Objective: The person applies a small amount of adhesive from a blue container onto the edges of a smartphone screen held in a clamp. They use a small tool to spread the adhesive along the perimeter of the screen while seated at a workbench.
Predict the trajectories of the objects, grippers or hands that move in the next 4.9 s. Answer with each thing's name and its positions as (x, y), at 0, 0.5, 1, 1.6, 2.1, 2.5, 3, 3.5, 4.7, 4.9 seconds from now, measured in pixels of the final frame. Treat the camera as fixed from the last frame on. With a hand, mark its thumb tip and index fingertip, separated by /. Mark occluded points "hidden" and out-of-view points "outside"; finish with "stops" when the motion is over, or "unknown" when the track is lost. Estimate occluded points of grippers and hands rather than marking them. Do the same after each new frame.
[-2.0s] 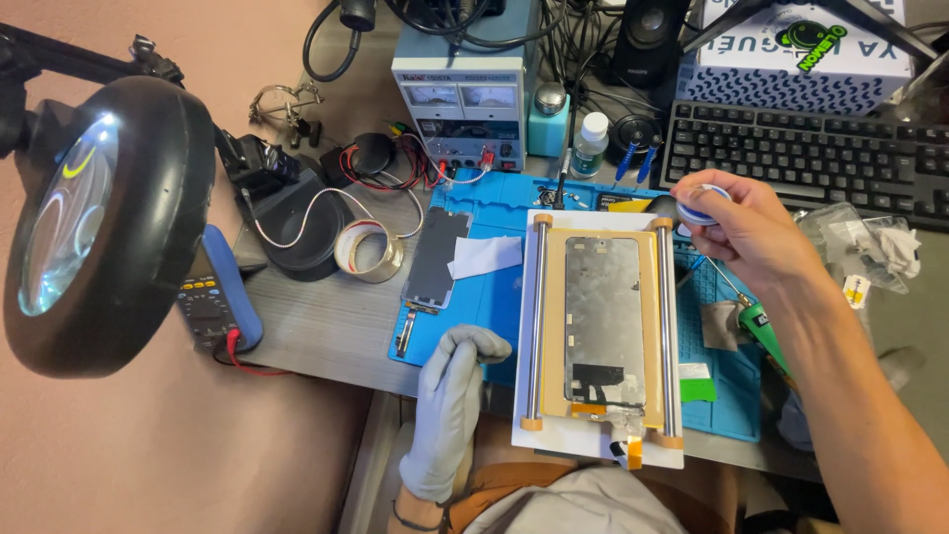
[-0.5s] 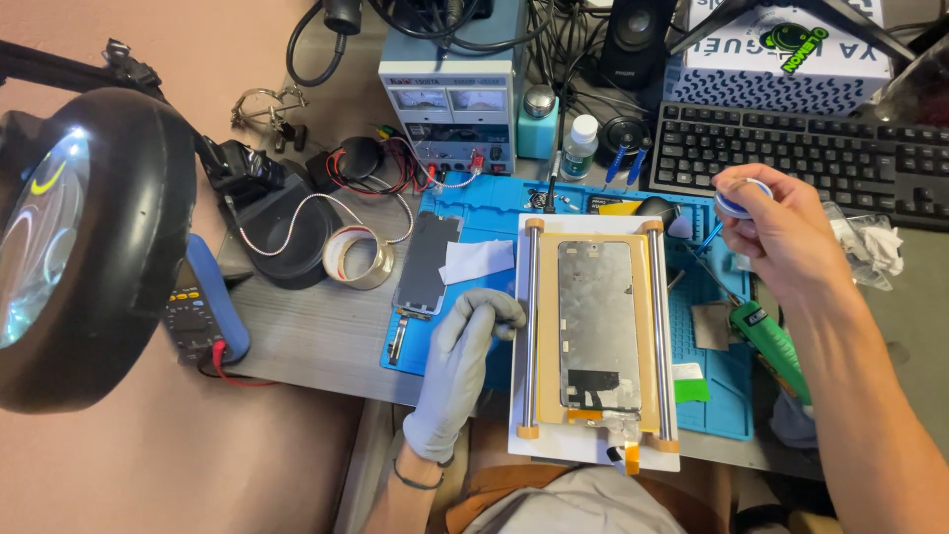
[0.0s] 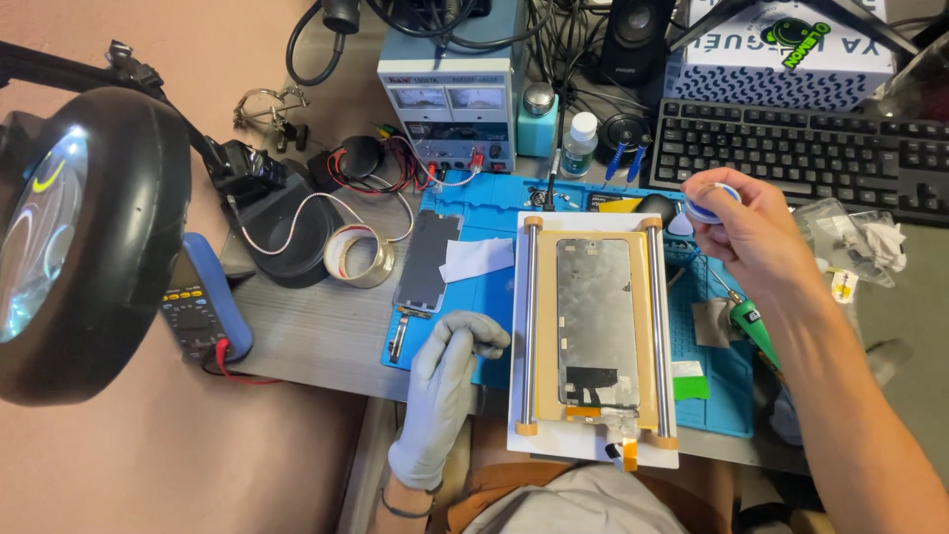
small blue and white wire spool: (710, 203) (694, 215) (687, 220) (687, 217) (714, 210) (743, 206) (772, 204) (755, 194) (722, 192) (713, 196)
left hand: (464, 329)/(491, 335) (448, 353)/(473, 365) (448, 355)/(466, 360) (448, 347)/(473, 356) (469, 326)/(494, 335) (487, 303)/(511, 315) (506, 280)/(530, 290) (506, 303)/(530, 305) (481, 325)/(507, 331) (471, 329)/(495, 339)
right hand: (690, 189)/(690, 197) (670, 202)/(670, 210) (666, 204)/(661, 214) (666, 201)/(663, 208) (695, 195)/(693, 201) (721, 191)/(723, 197) (751, 186)/(751, 193) (734, 178)/(736, 185) (698, 181)/(704, 186) (693, 185)/(692, 189)

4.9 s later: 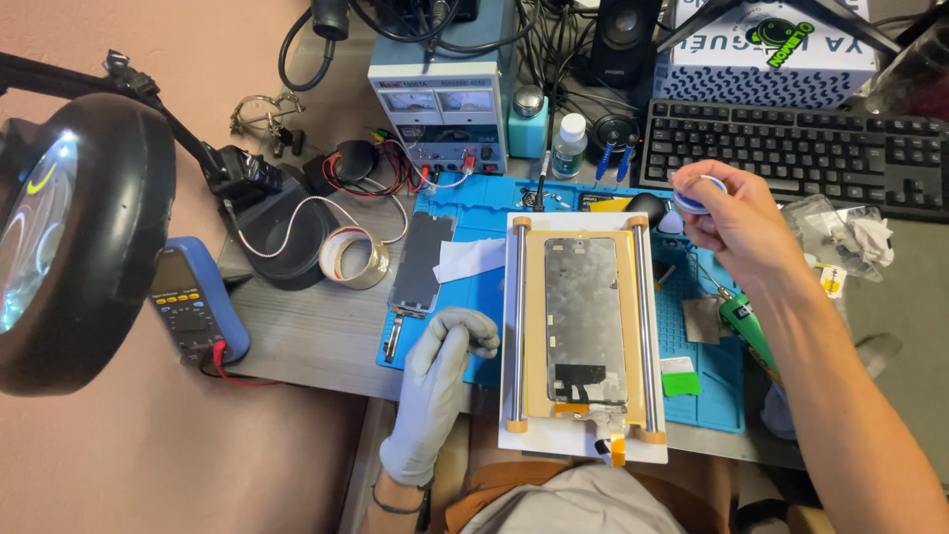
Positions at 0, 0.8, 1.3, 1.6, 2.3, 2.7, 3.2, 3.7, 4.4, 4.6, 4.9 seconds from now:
small blue and white wire spool: (698, 194) (670, 206) (671, 208) (685, 206) (721, 203) (732, 199) (730, 188) (703, 182) (679, 191) (672, 193) (661, 198)
left hand: (461, 327)/(484, 337) (419, 351)/(430, 359) (417, 335)/(430, 347) (426, 319)/(445, 340) (462, 311)/(477, 331) (477, 307)/(494, 326) (483, 303)/(507, 317) (474, 319)/(495, 329) (446, 339)/(469, 354) (436, 349)/(459, 365) (426, 364)/(446, 379)
right hand: (679, 184)/(678, 187) (644, 199)/(644, 206) (647, 202)/(644, 211) (664, 200)/(659, 207) (698, 194)/(693, 204) (712, 192)/(704, 198) (710, 178)/(704, 182) (683, 173)/(676, 177) (659, 184)/(653, 189) (648, 189)/(646, 193) (637, 196)/(633, 200)

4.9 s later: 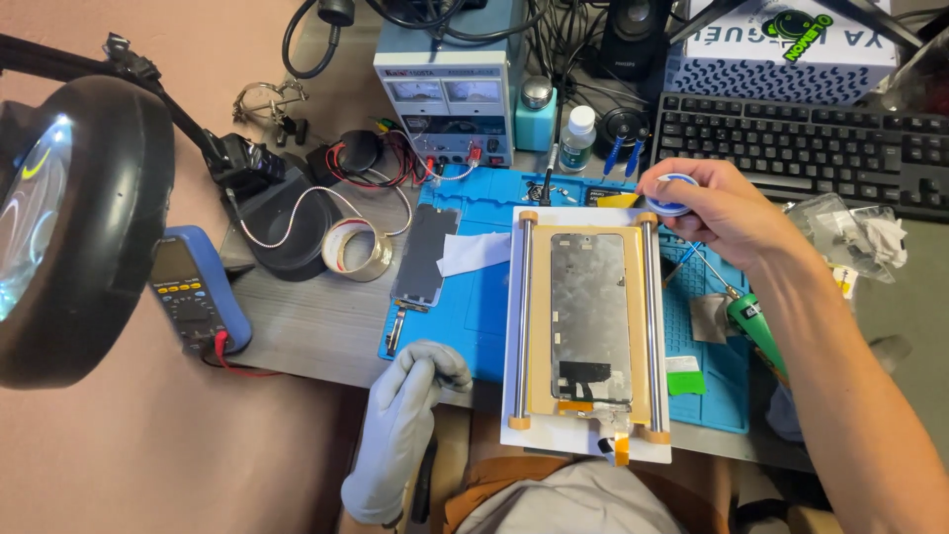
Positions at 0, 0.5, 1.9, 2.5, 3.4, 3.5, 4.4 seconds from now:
small blue and white wire spool: (672, 194) (679, 197) (733, 190) (760, 188) (728, 180) (726, 179) (686, 193)
left hand: (430, 359)/(450, 375) (441, 358)/(459, 376) (486, 318)/(512, 330) (500, 294)/(525, 306) (490, 306)/(515, 313) (488, 311)/(512, 315) (455, 350)/(482, 360)
right hand: (647, 192)/(643, 196) (654, 193)/(651, 198) (708, 176)/(705, 188) (739, 181)/(732, 183) (711, 169)/(704, 173) (709, 169)/(701, 172) (664, 185)/(659, 187)

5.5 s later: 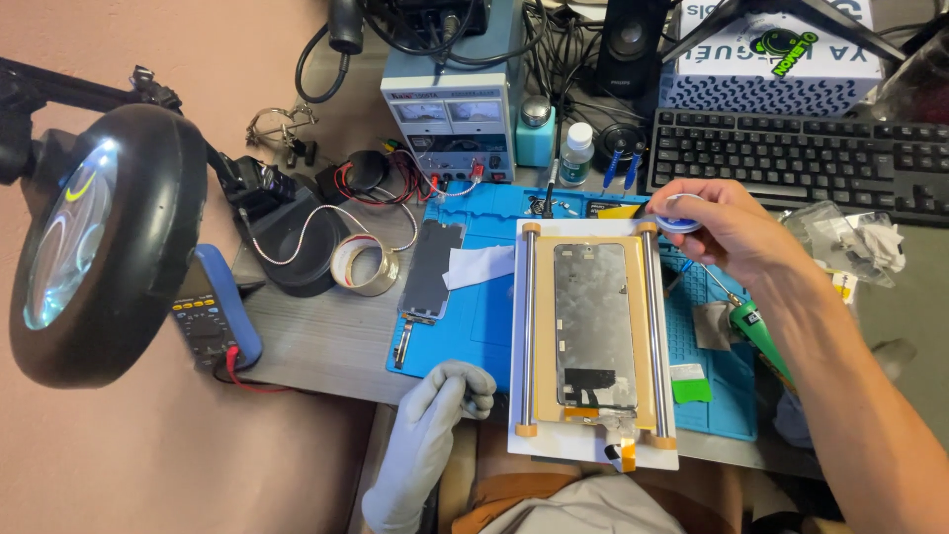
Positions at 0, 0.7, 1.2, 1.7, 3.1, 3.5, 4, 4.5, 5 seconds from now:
small blue and white wire spool: (681, 214) (706, 210) (734, 206) (758, 202) (781, 199) (775, 232) (737, 239) (710, 249) (732, 250)
left hand: (458, 376)/(486, 391) (479, 355)/(502, 371) (490, 331)/(518, 344) (499, 310)/(527, 325) (502, 288)/(523, 295) (491, 287)/(510, 293) (444, 302)/(468, 311) (422, 318)/(444, 328) (442, 309)/(467, 320)
right hand: (659, 212)/(653, 216) (684, 201)/(683, 208) (716, 199)/(709, 202) (740, 192)/(733, 198) (760, 184)/(755, 189) (755, 216)/(751, 216) (717, 221)/(714, 227) (689, 229)/(679, 236) (714, 232)/(709, 240)

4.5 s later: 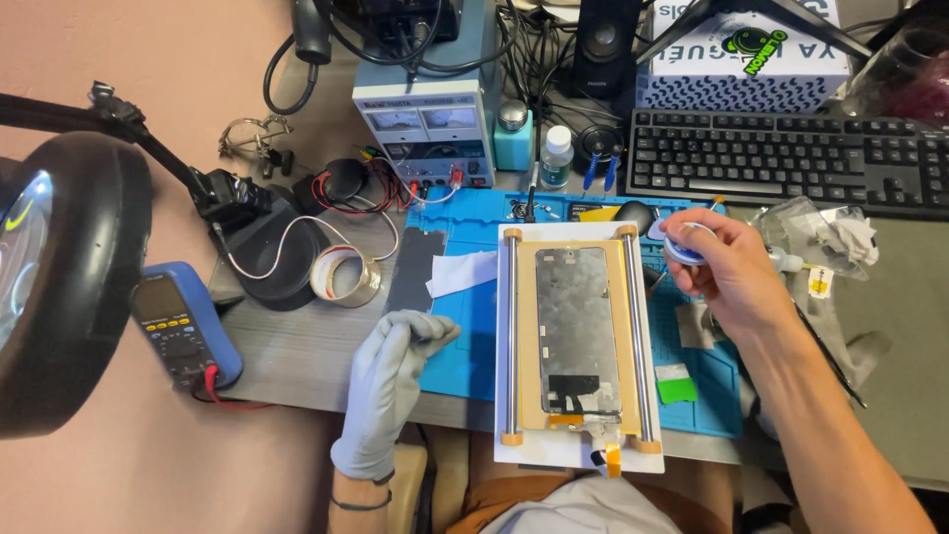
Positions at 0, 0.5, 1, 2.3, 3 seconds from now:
small blue and white wire spool: (688, 245) (710, 245) (739, 244) (792, 259) (772, 269)
left hand: (404, 325)/(427, 334) (424, 316)/(450, 325) (453, 299)/(477, 316) (496, 273)/(519, 285) (484, 280)/(502, 281)
right hand: (667, 226)/(658, 233) (692, 228)/(688, 236) (720, 227)/(717, 231) (778, 238)/(770, 242) (758, 252)/(754, 252)

